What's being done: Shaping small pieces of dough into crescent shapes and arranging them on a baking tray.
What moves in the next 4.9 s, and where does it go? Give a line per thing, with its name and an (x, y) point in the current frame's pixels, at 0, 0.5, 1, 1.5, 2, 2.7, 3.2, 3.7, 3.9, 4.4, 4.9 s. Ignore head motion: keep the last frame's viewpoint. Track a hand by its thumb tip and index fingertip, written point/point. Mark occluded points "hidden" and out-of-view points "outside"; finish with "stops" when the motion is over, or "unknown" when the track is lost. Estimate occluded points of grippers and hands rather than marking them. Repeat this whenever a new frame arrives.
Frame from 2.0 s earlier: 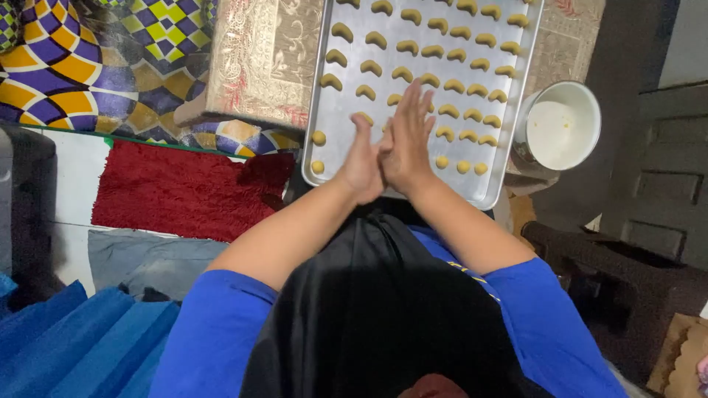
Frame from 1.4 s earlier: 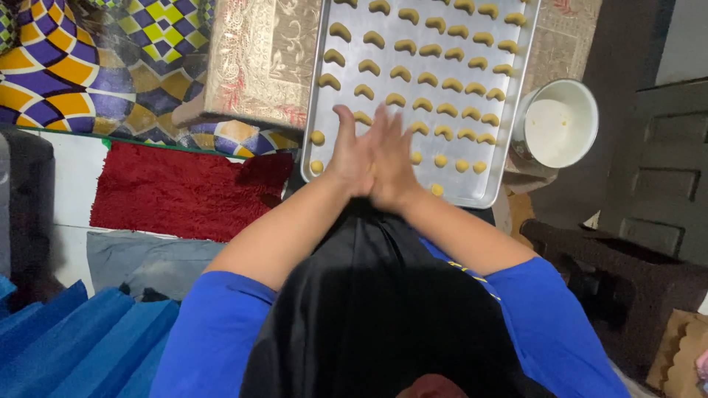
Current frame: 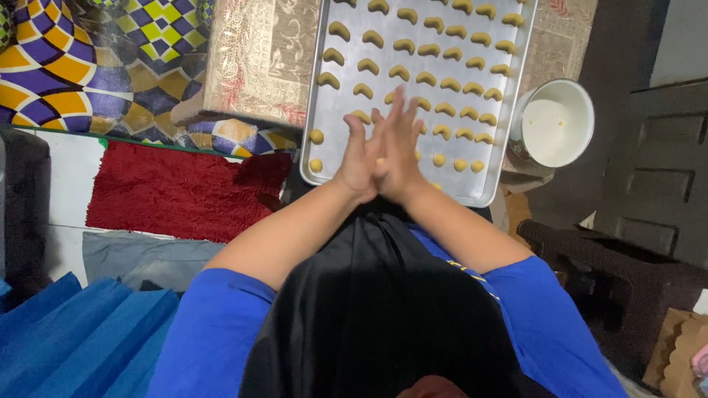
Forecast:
small yellow dough piece: (381, 163) (381, 158) (381, 154) (382, 150) (389, 143) (329, 107) (323, 109) stops
left hand: (342, 103)/(403, 88) (346, 96)/(406, 87) (344, 98)/(395, 99) (340, 109)/(388, 110) (385, 115)/(378, 103) (291, 66)/(294, 74) (300, 64)/(304, 71) (354, 125)/(349, 119) (336, 122)/(328, 106) (322, 107)/(318, 84) (325, 108)/(324, 102)
right hand: (371, 171)/(399, 97) (361, 151)/(371, 111) (375, 143)/(407, 87) (378, 160)/(382, 142) (382, 153)/(378, 154) (331, 110)/(332, 99) (345, 120)/(349, 97) (419, 150)/(419, 142) (418, 151)/(421, 144) (384, 132)/(385, 119) (351, 118)/(352, 109)

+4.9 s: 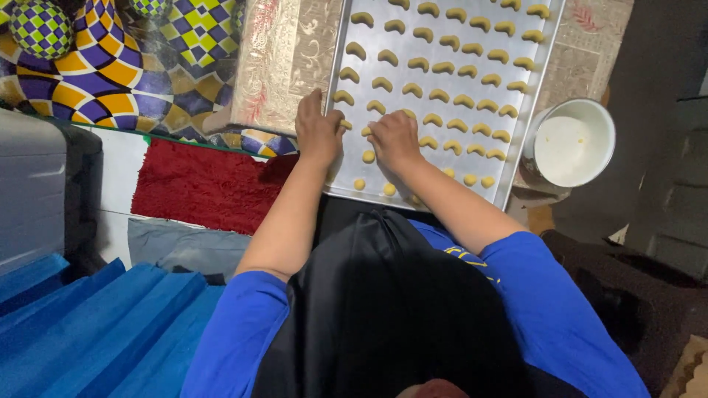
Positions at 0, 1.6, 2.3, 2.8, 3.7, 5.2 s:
small yellow dough piece: (449, 172) (510, 224) hidden hidden hidden hidden
left hand: (342, 127)/(342, 122) (459, 144)/(497, 170) (467, 157)/(512, 186) (445, 152)/(485, 169) (447, 155)/(502, 181) (442, 157)/(496, 178)
right hand: (368, 137)/(370, 128) (466, 185)/(482, 153) (445, 205)/(488, 150) (436, 223)/(468, 165) (419, 231)/(455, 162) (451, 194)/(480, 156)

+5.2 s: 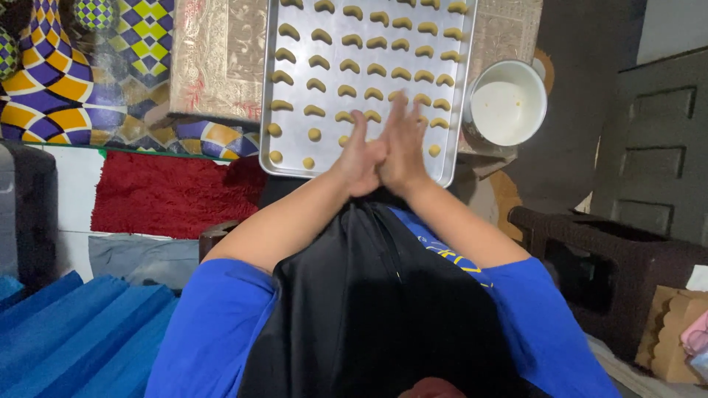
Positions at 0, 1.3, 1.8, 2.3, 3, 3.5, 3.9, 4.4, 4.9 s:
left hand: (350, 104)/(413, 124) (340, 105)/(401, 116) (351, 104)/(402, 117) (344, 99)/(402, 106) (337, 99)/(388, 107) (347, 104)/(401, 123) (348, 102)/(386, 97) (345, 106)/(390, 97) (343, 106)/(384, 106)
right hand: (371, 144)/(391, 101) (357, 179)/(364, 117) (370, 137)/(388, 90) (346, 188)/(366, 120) (351, 185)/(370, 116) (372, 128)/(400, 90) (362, 146)/(398, 94) (363, 146)/(397, 97) (365, 138)/(403, 93)

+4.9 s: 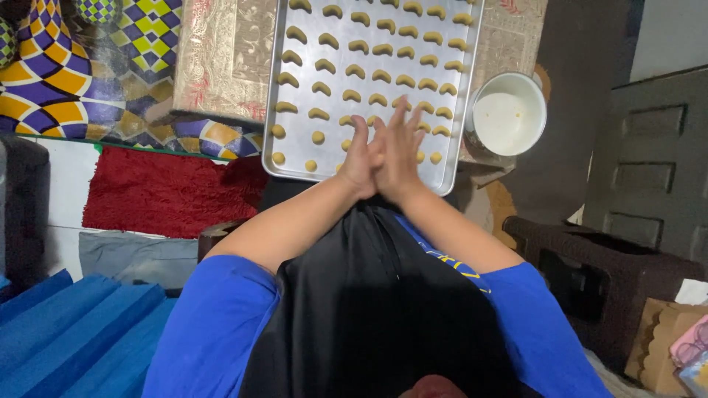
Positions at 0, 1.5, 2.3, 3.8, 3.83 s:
left hand: (350, 110)/(388, 112) (372, 112)/(360, 109) (361, 114)/(355, 117) (366, 111)/(414, 132) (365, 112)/(414, 133)
right hand: (369, 143)/(408, 100) (400, 155)/(401, 148) (412, 161)/(419, 145) (376, 142)/(410, 98) (372, 140)/(405, 100)

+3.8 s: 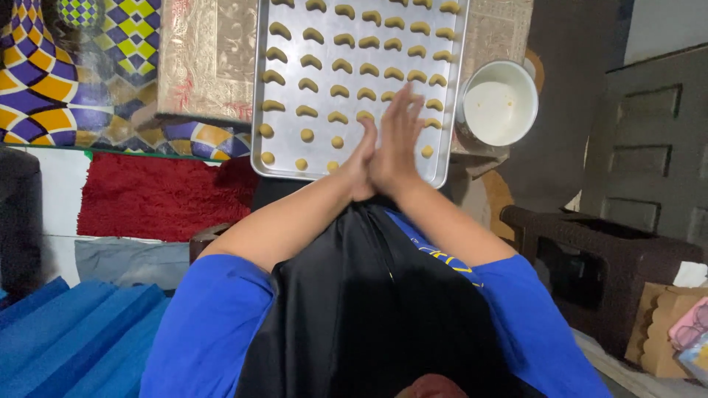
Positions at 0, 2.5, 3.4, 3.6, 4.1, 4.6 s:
left hand: (351, 112)/(403, 130) (338, 158)/(376, 116) (351, 112)/(405, 134) (338, 106)/(389, 116) (332, 109)/(383, 115) (336, 104)/(390, 110)
right hand: (360, 140)/(391, 98) (344, 179)/(369, 119) (365, 143)/(401, 87) (336, 177)/(357, 117) (360, 143)/(376, 112) (344, 165)/(374, 110)

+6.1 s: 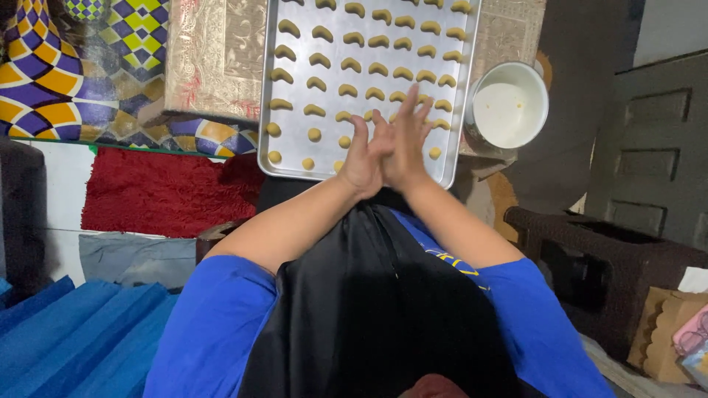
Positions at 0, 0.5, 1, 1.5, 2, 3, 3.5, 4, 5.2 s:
small yellow dough piece: hidden (375, 159) (383, 152) (402, 147) (417, 144) (418, 141) (421, 143) hidden hidden
small yellow dough piece: (435, 153) (435, 153) (435, 153) (435, 153) hidden hidden (436, 150) (396, 164) (381, 161)
left hand: (351, 102)/(395, 94) (350, 107)/(392, 107) (342, 109)/(386, 115) (411, 136)/(393, 115) (337, 101)/(341, 104) (353, 110)/(354, 118) (355, 110)/(359, 118) (377, 112)/(424, 136) (354, 107)/(402, 119)
right hand: (369, 129)/(401, 90) (369, 134)/(409, 90) (380, 163)/(383, 145) (394, 166)/(391, 167) (421, 146)/(422, 138) (413, 141)/(424, 136) (433, 154)/(438, 144) (393, 134)/(405, 94) (372, 157)/(400, 109)

